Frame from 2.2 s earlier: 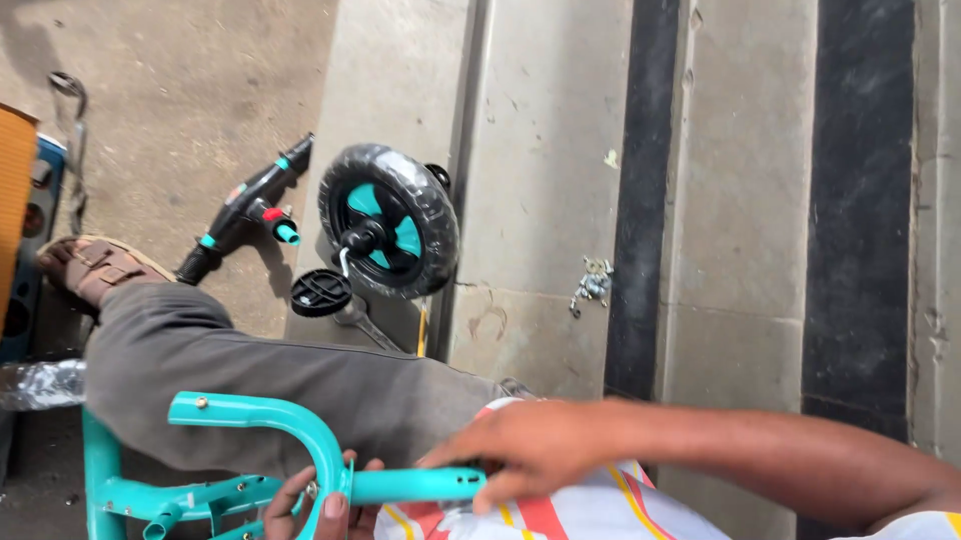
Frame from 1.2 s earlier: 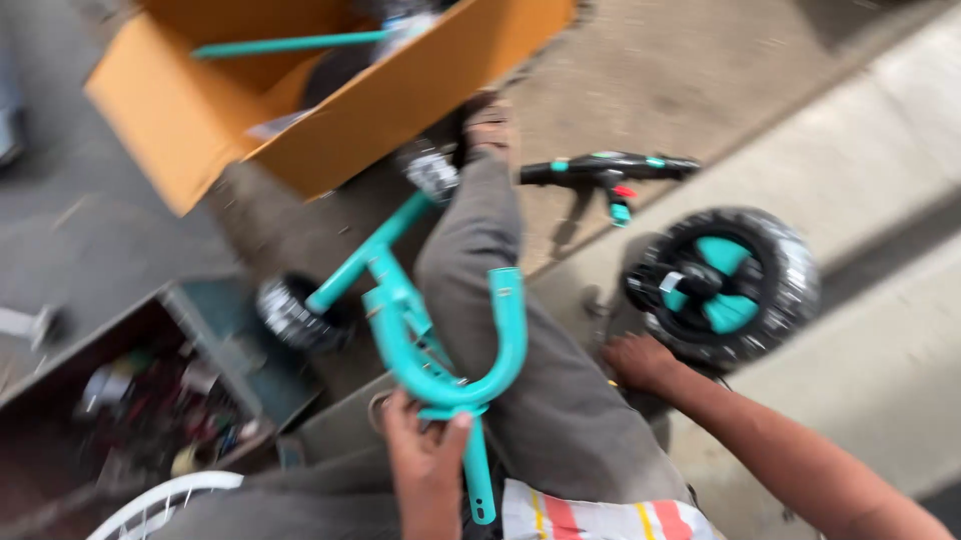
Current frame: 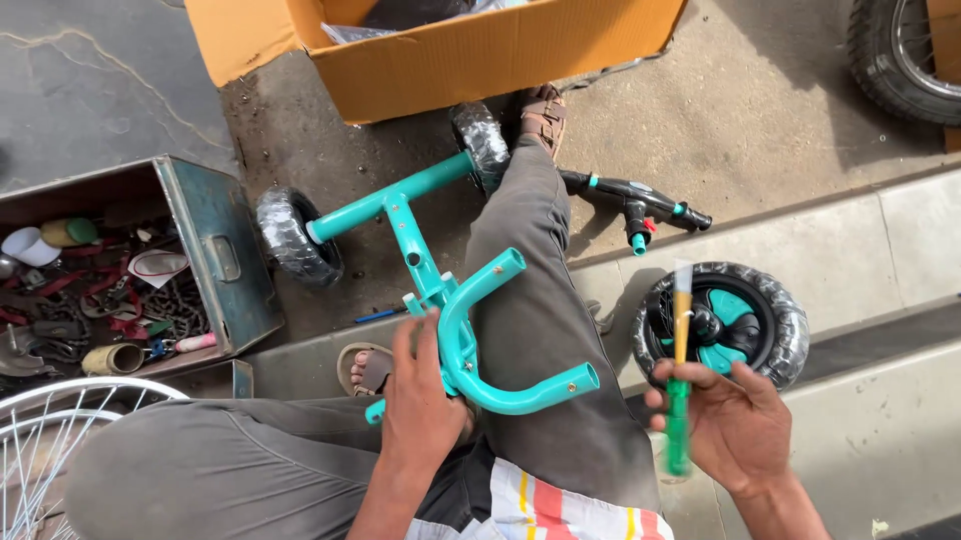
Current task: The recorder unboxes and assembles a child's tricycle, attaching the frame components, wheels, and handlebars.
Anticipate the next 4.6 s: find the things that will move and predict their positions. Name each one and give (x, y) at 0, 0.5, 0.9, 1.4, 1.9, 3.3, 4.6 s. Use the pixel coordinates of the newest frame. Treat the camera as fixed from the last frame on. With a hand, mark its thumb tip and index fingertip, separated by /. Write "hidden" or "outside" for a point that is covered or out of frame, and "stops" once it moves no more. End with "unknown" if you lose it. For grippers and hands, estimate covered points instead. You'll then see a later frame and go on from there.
teal U-shaped tricycle fork: (468, 382) (473, 378) (457, 353) (469, 380) (471, 397) (406, 422) (394, 447)
yellow and green screwdriver: (679, 375) (660, 403) hidden hidden hidden hidden hidden
left hand: (449, 384)/(431, 310) (457, 394)/(437, 315) (449, 368)/(422, 340) (449, 387)/(434, 371) (452, 392)/(439, 370) (510, 482)/(477, 433) (447, 503)/(420, 440)
right hand: (728, 381)/(678, 364) (683, 442)/(677, 411) (711, 504)/(713, 495) (724, 335)/(719, 329) (560, 423)/(559, 374) (510, 407)/(504, 418) (508, 454)/(522, 468)

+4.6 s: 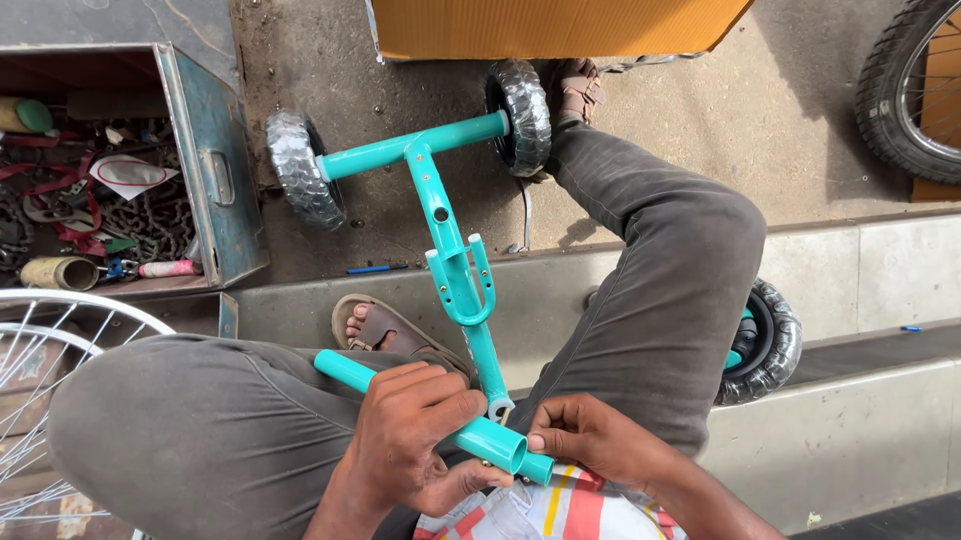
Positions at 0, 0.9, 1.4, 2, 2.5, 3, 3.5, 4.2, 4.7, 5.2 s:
teal U-shaped tricycle fork: (451, 424) (455, 429) (458, 412) (471, 430) (470, 427) (490, 418) (485, 411) (502, 288) (510, 296) (515, 301)
left hand: (516, 486)/(474, 418) (531, 493)/(494, 423) (587, 449)/(534, 399) (561, 420)/(574, 373) (573, 402)/(579, 367) (579, 414)/(565, 369) (483, 312)/(482, 294) (486, 333)/(495, 307) unknown
right hand: (528, 438)/(538, 453) (551, 403)/(531, 409) (577, 405)/(550, 394) (565, 414)/(582, 379) (575, 418)/(603, 400) (674, 391)/(644, 390) (560, 411)/(550, 444) (522, 330)/(514, 339) unknown

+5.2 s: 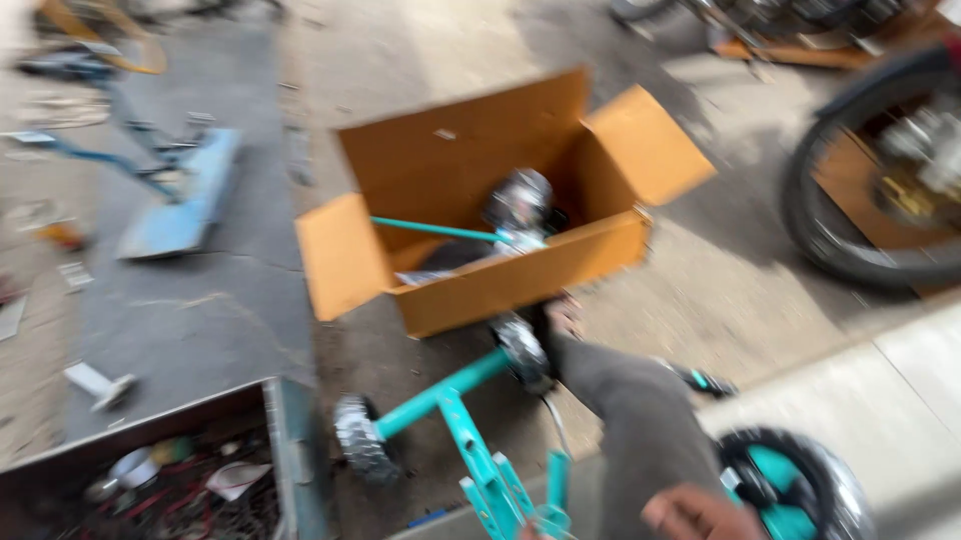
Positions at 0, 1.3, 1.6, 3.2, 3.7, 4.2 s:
teal U-shaped tricycle fork: (556, 495) outside outside (391, 534) (329, 469) outside
yellow and green screwdriver: hidden outside outside hidden hidden (501, 496)
left hand: (488, 518)/(493, 492) outside outside (389, 518)/(372, 537) (360, 463)/(350, 477) unknown
right hand: (657, 506)/(666, 509) outside outside unknown

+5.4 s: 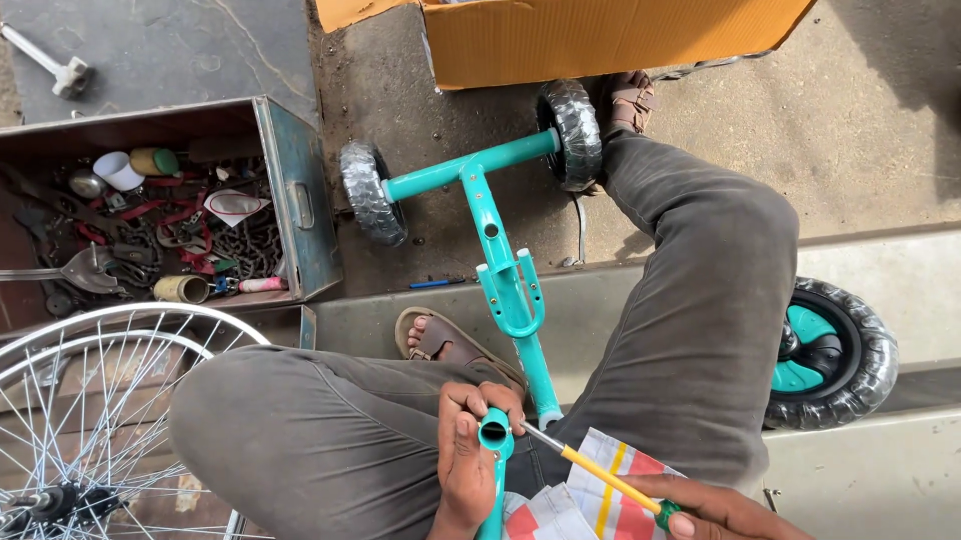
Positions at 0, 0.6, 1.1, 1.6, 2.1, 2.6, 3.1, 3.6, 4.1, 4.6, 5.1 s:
teal U-shaped tricycle fork: (494, 465) (491, 470) (498, 467) (505, 460) (516, 446) (523, 439) (512, 445) stops
yellow and green screwdriver: (619, 484) (625, 496) (643, 493) (649, 464) (654, 466) (677, 464) (697, 468) (705, 479) (691, 473) (688, 465) (685, 472)
left hand: (460, 414)/(484, 414) (457, 416)/(482, 428) (469, 413)/(493, 427) (476, 406)/(497, 422) (491, 409)/(513, 429) (498, 412)/(527, 432) (500, 435)/(513, 454) (505, 446)/(506, 456) stops
right hand: (680, 507)/(649, 486) (682, 511)/(651, 493) (683, 489)/(660, 489) (684, 482)/(670, 428) (673, 487)/(663, 451) (674, 476)/(676, 439) (663, 478)/(675, 439) (667, 476)/(667, 446) (660, 472)/(666, 453) (638, 474)/(636, 443) (622, 477)/(614, 427)

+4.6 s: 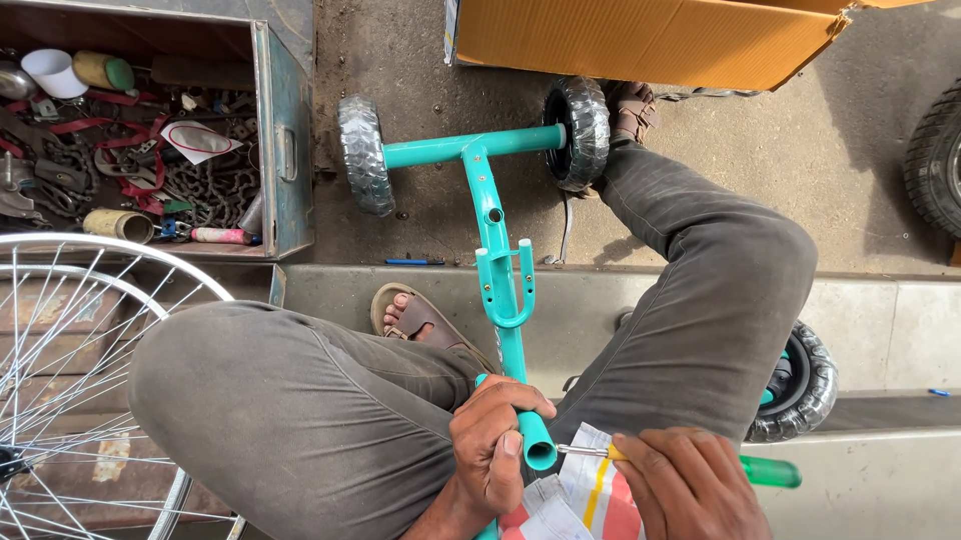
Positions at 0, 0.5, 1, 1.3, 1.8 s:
yellow and green screwdriver: (676, 462) (674, 469) (634, 464) (604, 450) (609, 447)
right hand: (626, 468)/(626, 439) (609, 471)/(608, 422) (598, 442)/(619, 441) (569, 440)/(574, 477) (563, 455)/(561, 458)

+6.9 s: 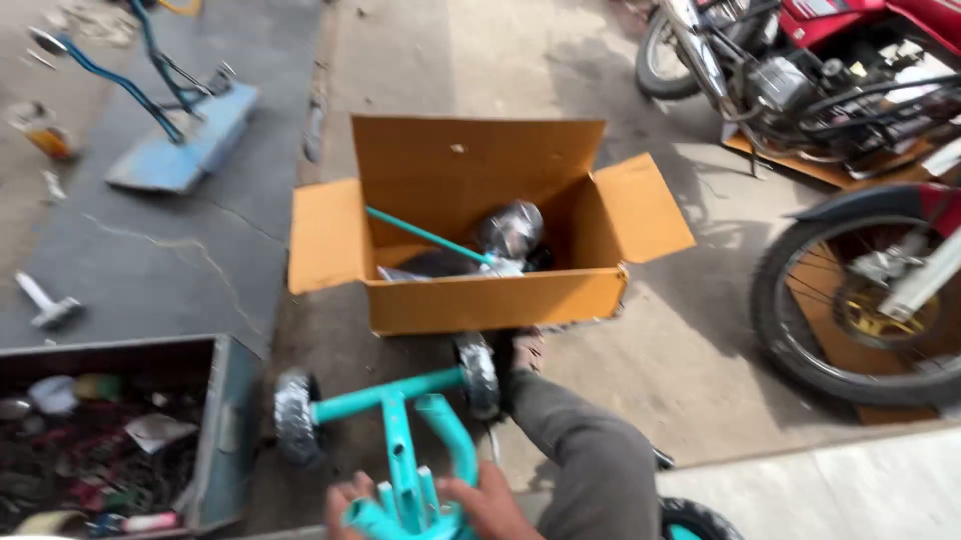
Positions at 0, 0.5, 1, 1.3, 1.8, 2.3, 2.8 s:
teal U-shaped tricycle fork: (443, 503) (403, 459) (444, 444) (420, 429) (445, 429) (458, 430) (437, 453)
teal tricycle frame with rear wheels: (398, 438) (398, 438) (373, 446) (356, 442) (363, 428) (363, 378) (358, 366)
right hand: (442, 495)/(442, 489) (417, 439)/(416, 455) (466, 431)/(452, 446) (447, 424)/(431, 438) (465, 419)/(451, 428) (484, 416)/(461, 429) (448, 422)/(441, 415)

